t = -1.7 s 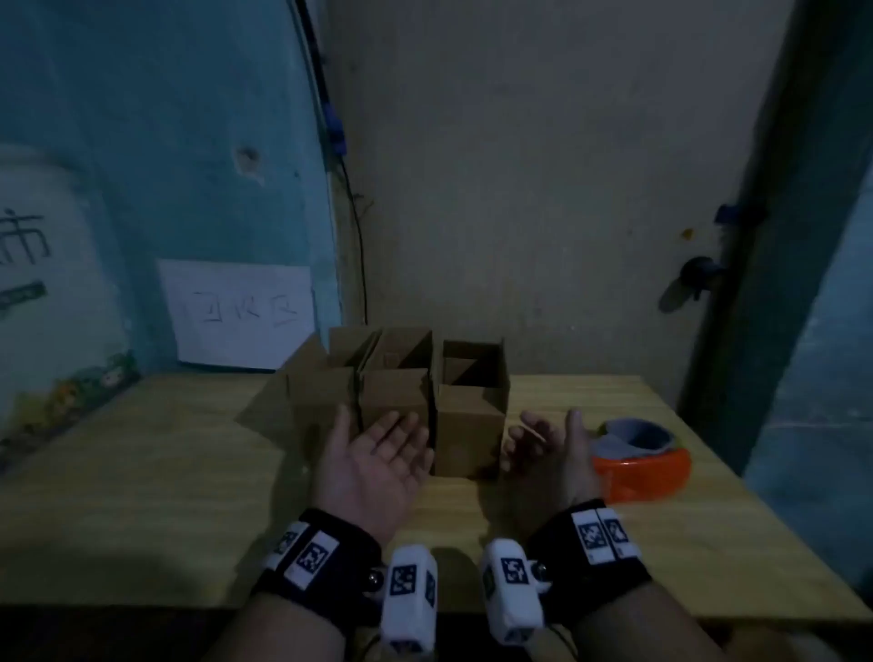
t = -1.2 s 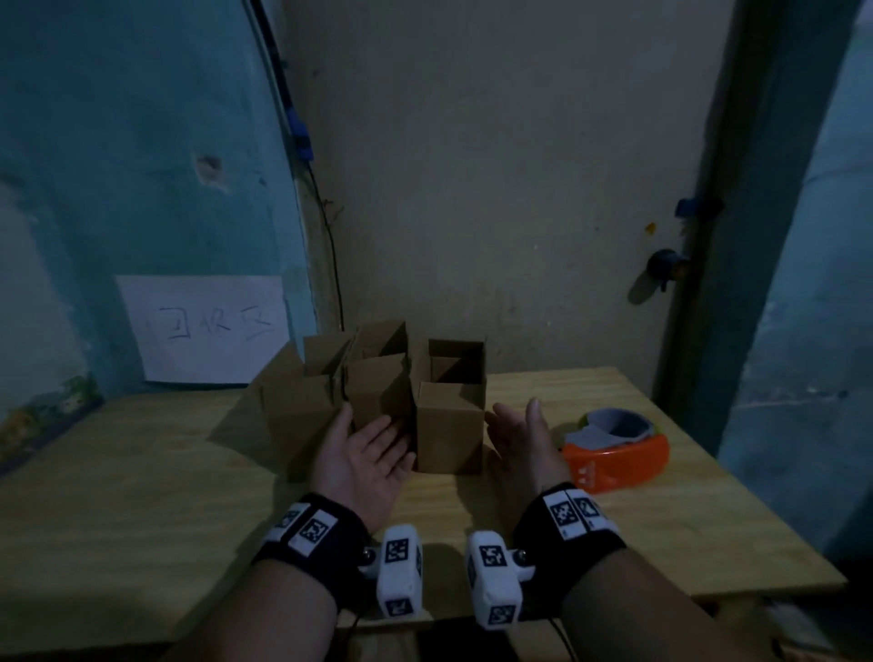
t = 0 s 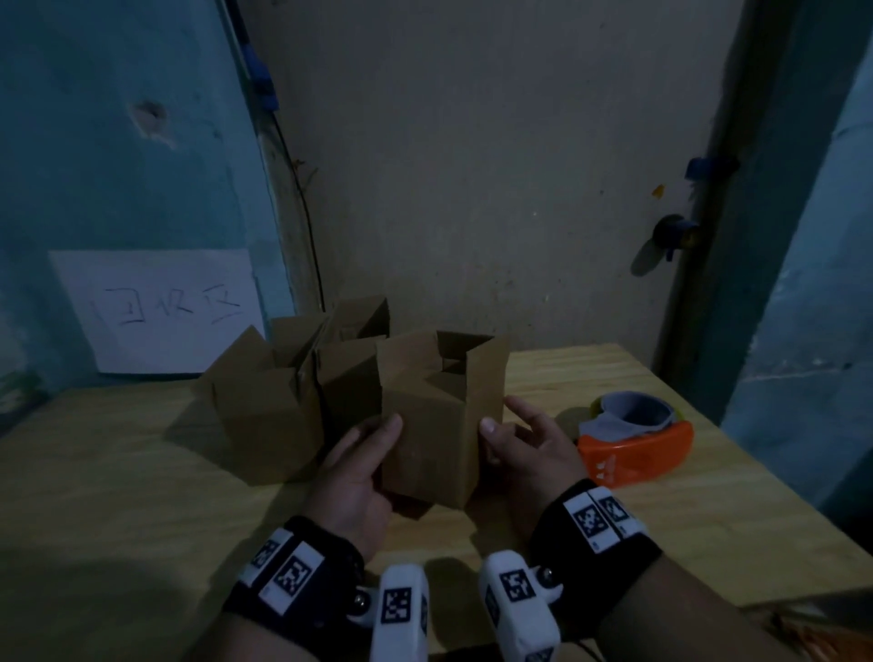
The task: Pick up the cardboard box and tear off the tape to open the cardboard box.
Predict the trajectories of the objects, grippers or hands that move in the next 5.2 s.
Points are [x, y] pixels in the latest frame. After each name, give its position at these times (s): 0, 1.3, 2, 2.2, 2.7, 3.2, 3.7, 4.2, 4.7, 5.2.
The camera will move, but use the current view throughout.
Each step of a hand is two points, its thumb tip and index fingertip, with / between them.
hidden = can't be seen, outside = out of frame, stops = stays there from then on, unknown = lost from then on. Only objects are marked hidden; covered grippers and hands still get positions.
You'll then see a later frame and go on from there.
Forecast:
brown cardboard box: [439, 418] [446, 401] [424, 402] [410, 403] [411, 406] [410, 402] [411, 405] stops
left hand: [398, 420]/[402, 406] [370, 410]/[382, 401] [373, 413]/[391, 407] [351, 408]/[374, 402] [363, 415]/[381, 416] [354, 412]/[381, 417] [357, 413]/[380, 418] [365, 412]/[381, 420] stops
right hand: [482, 431]/[501, 395] [500, 406]/[494, 401] [520, 397]/[485, 402] [505, 396]/[490, 397] [494, 428]/[490, 415] [486, 446]/[481, 386] [487, 447]/[483, 400] [481, 445]/[490, 414] [475, 435]/[492, 412] [480, 434]/[491, 403]

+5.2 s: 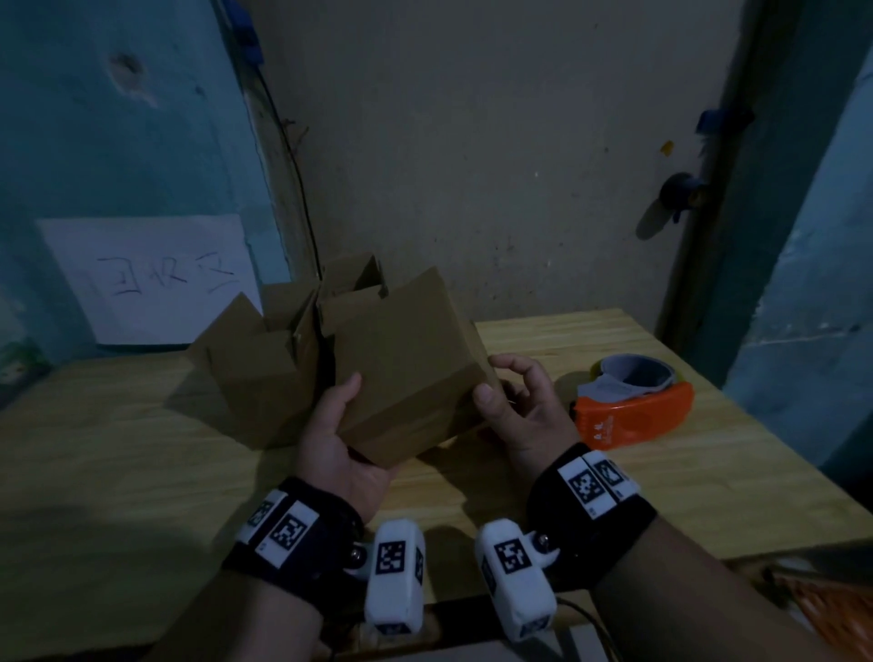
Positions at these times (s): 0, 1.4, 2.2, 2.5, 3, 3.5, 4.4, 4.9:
left hand: [361, 374]/[379, 380] [331, 361]/[376, 367] [360, 369]/[382, 384] stops
right hand: [475, 394]/[487, 365] [480, 389]/[494, 373] [462, 404]/[482, 382] [461, 405]/[483, 383] [468, 407]/[481, 382] [465, 407]/[479, 376] [466, 403]/[482, 365] [461, 413]/[480, 377]

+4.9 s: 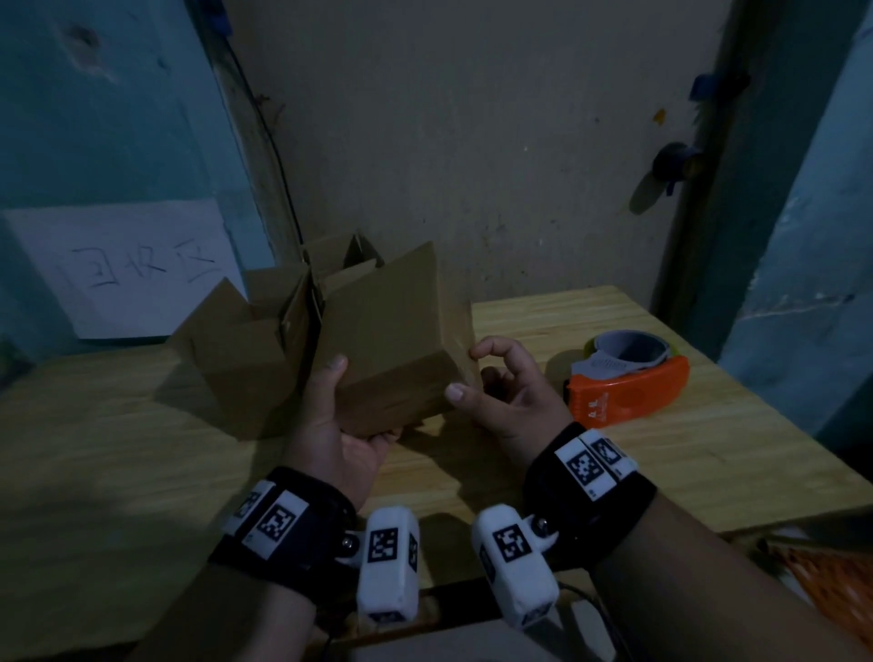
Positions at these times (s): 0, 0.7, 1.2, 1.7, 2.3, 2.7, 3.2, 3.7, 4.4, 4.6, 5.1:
strip of clear tape: hidden hidden hidden hidden hidden hidden hidden hidden [470, 371] [471, 370] [453, 364]
left hand: [349, 356]/[358, 366] [351, 357]/[363, 364] [354, 356]/[365, 364] [353, 357]/[361, 364] [356, 356]/[363, 362] [354, 356]/[361, 361] [352, 358]/[362, 362] [353, 356]/[364, 366] [342, 352]/[361, 365] [342, 351]/[358, 366] [330, 348]/[346, 372]
right hand: [450, 395]/[469, 357] [454, 385]/[475, 349] [455, 383]/[473, 344] [455, 393]/[470, 352] [452, 388]/[472, 360] [457, 382]/[471, 347] [455, 382]/[478, 329] [448, 386]/[462, 347] [476, 362]/[468, 356] [475, 352]/[472, 357] [450, 346]/[451, 351]

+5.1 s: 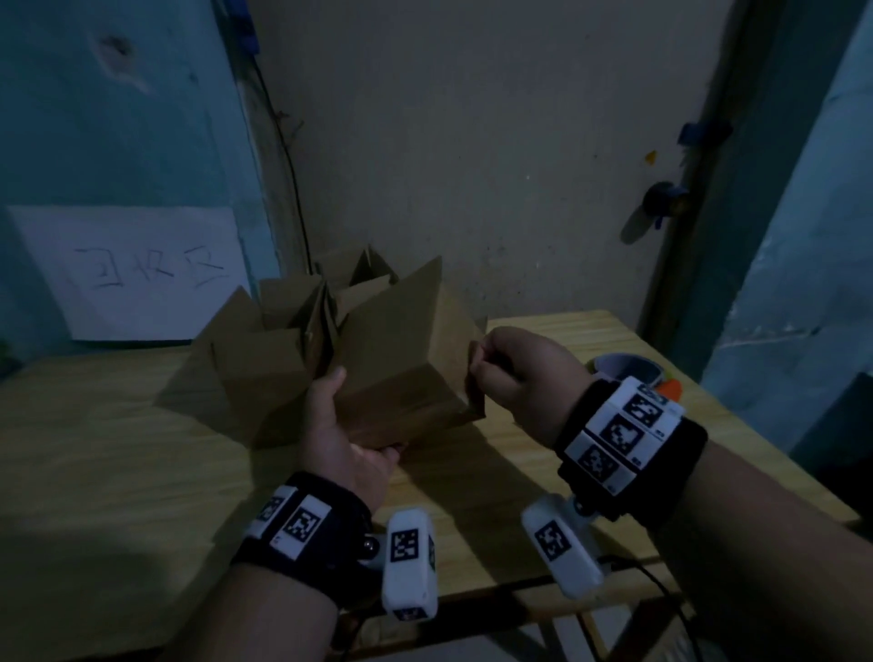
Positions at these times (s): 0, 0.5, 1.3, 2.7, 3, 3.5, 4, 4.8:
brown cardboard box: [408, 358] [408, 357] [409, 357] [439, 364] [418, 370] [403, 365] stops
strip of clear tape: [473, 379] [475, 382] [477, 392] [513, 394] [483, 409] [489, 385] [501, 374] [475, 400]
left hand: [353, 360]/[363, 383] [353, 362]/[367, 382] [350, 365]/[376, 381] [358, 380]/[422, 344] [371, 362]/[400, 339] [357, 363]/[362, 349] [361, 359]/[374, 352] [363, 365]/[371, 351]
right hand: [471, 363]/[471, 367] [471, 363]/[468, 349] [488, 396]/[488, 402] [527, 375]/[528, 382] [497, 399]/[503, 409] [516, 380]/[518, 387] [532, 365]/[521, 368] [479, 395]/[503, 365]

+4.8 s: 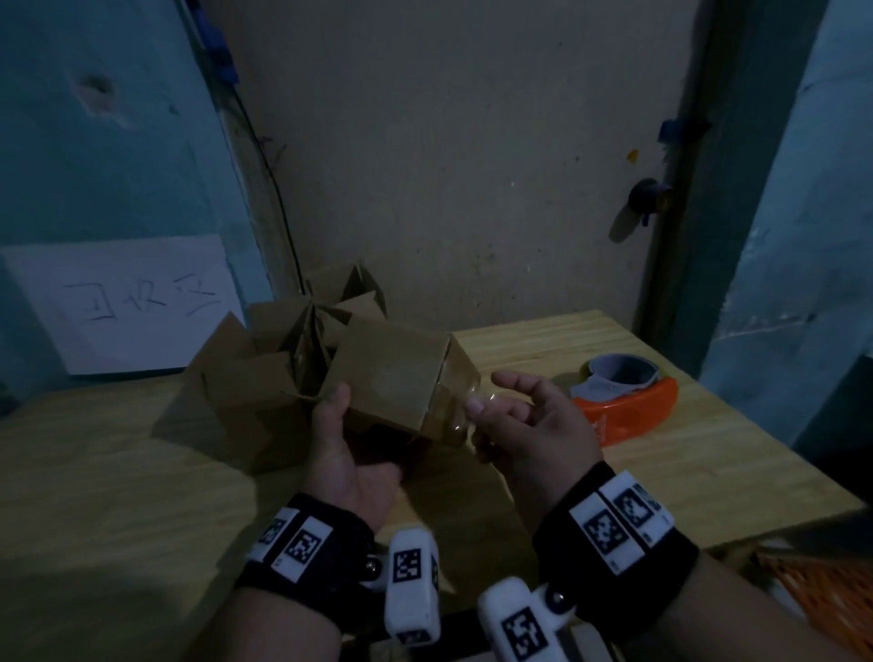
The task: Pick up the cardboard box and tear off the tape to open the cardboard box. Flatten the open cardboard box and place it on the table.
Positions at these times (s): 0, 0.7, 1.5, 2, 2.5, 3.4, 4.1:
brown cardboard box: [398, 379] [411, 381] [409, 382] [417, 382] [414, 382] [407, 387] [399, 385]
strip of clear tape: [468, 412] [451, 395] [457, 385] [544, 416] [550, 426] hidden hidden
left hand: [352, 386]/[363, 369] [389, 394]/[395, 371] [379, 387]/[409, 386] [390, 393]/[387, 371] [381, 394]/[384, 366] [368, 391]/[382, 380] [343, 384]/[369, 385]
right hand: [471, 407]/[494, 376] [473, 387]/[475, 386] [465, 380]/[489, 364] [560, 407]/[558, 377] [554, 439]/[555, 434] [564, 437]/[584, 435] [601, 404]/[606, 445]

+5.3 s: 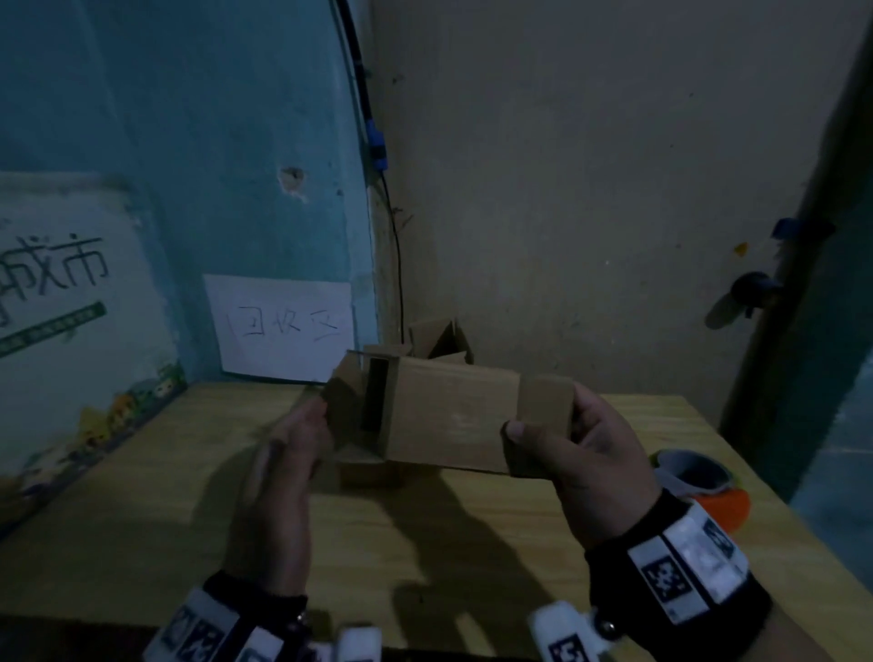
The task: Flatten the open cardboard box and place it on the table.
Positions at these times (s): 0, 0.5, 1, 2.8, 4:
brown cardboard box: [450, 415] [464, 425] [469, 450] [469, 527] [183, 459]
left hand: [298, 425]/[322, 389] [406, 458]/[382, 427] [401, 496]/[386, 448] [378, 440]/[395, 455] [144, 502]/[145, 499]
right hand: [513, 431]/[519, 387] [527, 455]/[536, 412] [553, 450]/[578, 401] [545, 510]/[546, 427] [520, 439]/[492, 453]

